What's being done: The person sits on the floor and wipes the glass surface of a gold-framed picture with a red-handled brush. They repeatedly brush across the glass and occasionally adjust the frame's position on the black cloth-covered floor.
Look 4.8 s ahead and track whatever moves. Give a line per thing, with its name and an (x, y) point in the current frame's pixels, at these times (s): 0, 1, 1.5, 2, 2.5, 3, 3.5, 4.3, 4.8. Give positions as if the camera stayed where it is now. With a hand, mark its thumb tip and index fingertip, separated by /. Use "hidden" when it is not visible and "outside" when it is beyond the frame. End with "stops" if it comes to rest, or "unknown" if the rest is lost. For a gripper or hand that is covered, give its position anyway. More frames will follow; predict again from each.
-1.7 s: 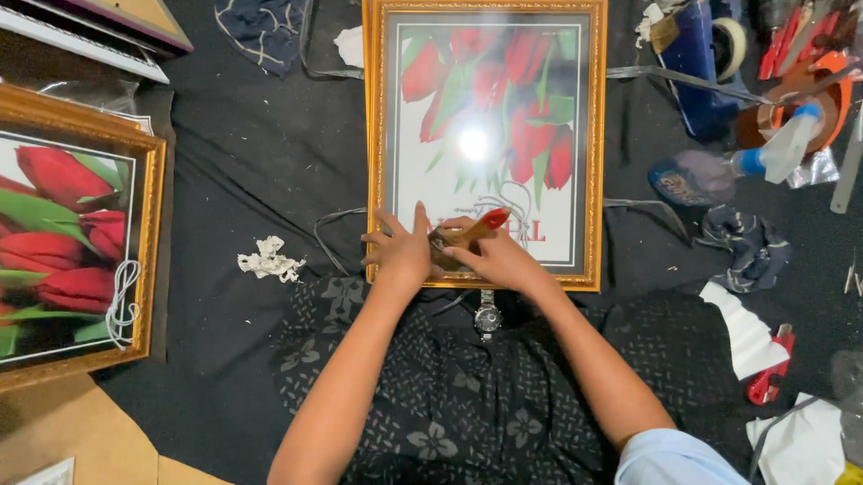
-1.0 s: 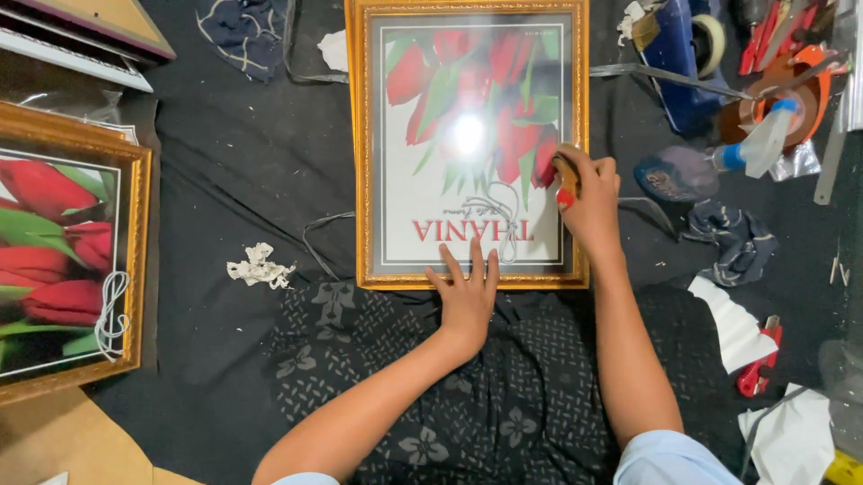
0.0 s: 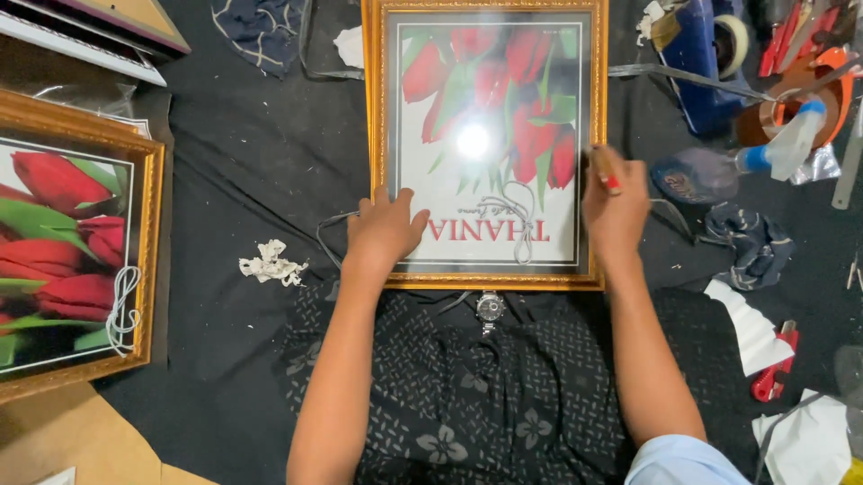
red-handled brush: (604, 167) (468, 237) (582, 171) (612, 166) (510, 199) (506, 201) (566, 175) (531, 184) (602, 163)
left hand: (425, 211)/(409, 196) (423, 223)/(418, 205) (480, 263)/(488, 246) (429, 230)/(418, 213) (437, 244)/(424, 217) (482, 279)/(488, 246) (452, 254)/(442, 217) (478, 267)/(466, 221) (472, 245)/(453, 207)
right hand: (594, 169)/(598, 154) (446, 253)/(439, 237) (558, 169)/(571, 163) (601, 170)/(614, 164) (488, 206)/(494, 195) (480, 204)/(488, 200) (540, 169)/(546, 161) (517, 185)/(517, 166) (582, 161)/(592, 145)

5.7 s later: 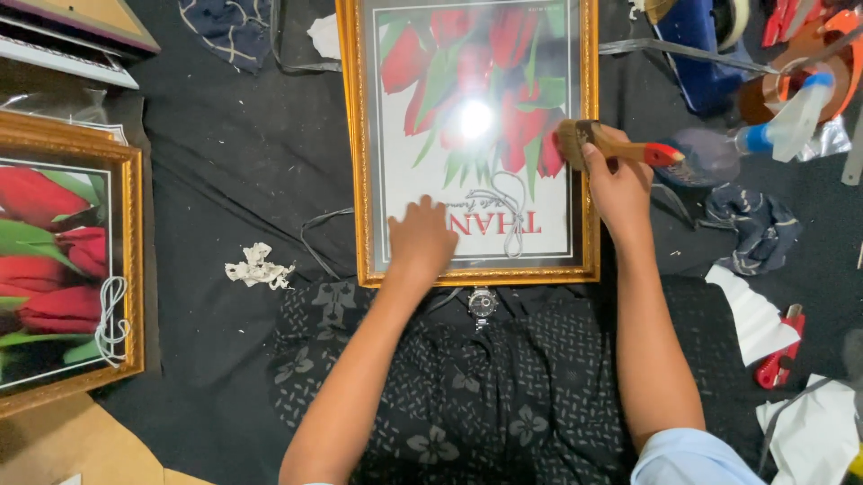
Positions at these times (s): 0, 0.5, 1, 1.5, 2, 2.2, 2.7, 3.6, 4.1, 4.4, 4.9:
red-handled brush: (614, 147) (618, 144) (455, 223) (475, 236) (568, 234) (611, 198) (602, 188) (469, 217) (508, 159) (449, 140) (363, 186)
left hand: (446, 233)/(438, 212) (418, 216)/(408, 195) (492, 247)/(471, 240) (385, 189)/(380, 163) (379, 167)/(378, 142) (390, 163)/(386, 137) (390, 147)/(376, 123) (461, 257)/(452, 238) (497, 282)/(477, 245) (512, 296)/(496, 261) (497, 246)/(472, 218)
right hand: (589, 144)/(595, 129) (596, 144)/(600, 130) (459, 243)/(444, 214) (477, 242)/(459, 231) (560, 257)/(585, 262) (600, 210)/(603, 193) (598, 199)/(577, 177) (447, 223)/(432, 202) (492, 155)/(498, 148) (428, 138)/(435, 131) (346, 199)/(330, 183)

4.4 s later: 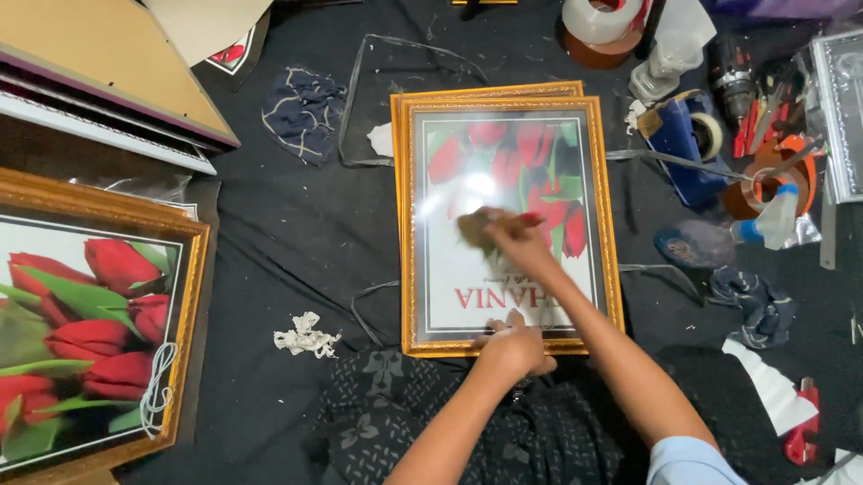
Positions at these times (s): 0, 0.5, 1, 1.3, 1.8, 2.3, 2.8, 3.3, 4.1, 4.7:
red-handled brush: (495, 225) (426, 263) (532, 155) (427, 177) (512, 128) (522, 107) (425, 140) (556, 172) (451, 203) (537, 227)
left hand: (551, 364)/(530, 332) (534, 317)/(507, 292) (534, 301)/(508, 273) (529, 309)/(509, 274) (537, 306)/(515, 277) (538, 309)/(515, 275) (519, 311)/(515, 279) (543, 311)/(523, 275) (525, 306)/(515, 276) (538, 278)/(518, 290)
right hand: (478, 224)/(481, 218) (412, 273)/(396, 259) (536, 154)/(527, 140) (411, 174)/(410, 158) (531, 126)/(515, 115) (499, 97)/(509, 113) (414, 143)/(421, 138) (565, 167)/(558, 159) (448, 207)/(447, 201) (529, 206)/(533, 218)

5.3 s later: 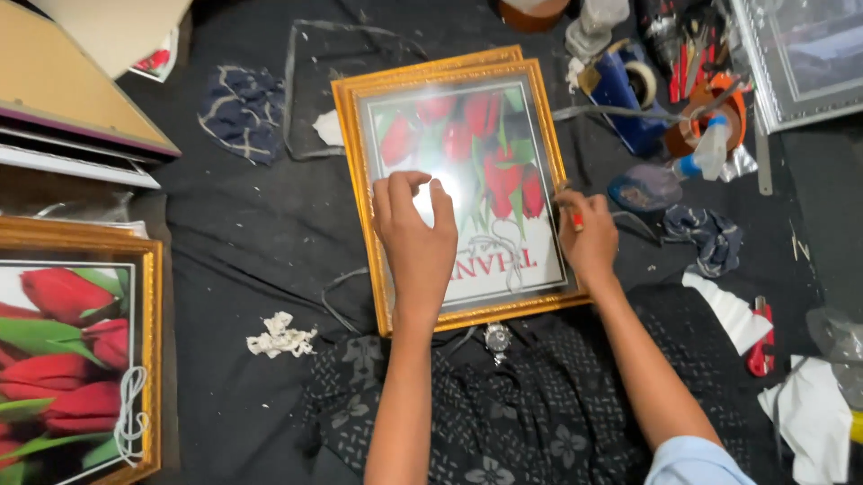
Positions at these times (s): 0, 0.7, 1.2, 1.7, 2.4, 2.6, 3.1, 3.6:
red-handled brush: (570, 209) (526, 254) (542, 245) (562, 220) (583, 240) (586, 250) (571, 264) (562, 242)
left hand: (432, 188)/(430, 183) (478, 212)/(471, 200) (495, 224)/(482, 211) (455, 271)/(442, 261) (456, 272)/(444, 259) (457, 271)/(444, 258) (464, 271)/(447, 257) (464, 268)/(448, 253)
right hand: (561, 213)/(556, 201) (540, 271)/(510, 253) (556, 262)/(531, 245) (569, 237)/(544, 211) (581, 254)/(579, 247) (578, 268)/(581, 261) (561, 280)/(558, 273) (563, 253)/(556, 244)

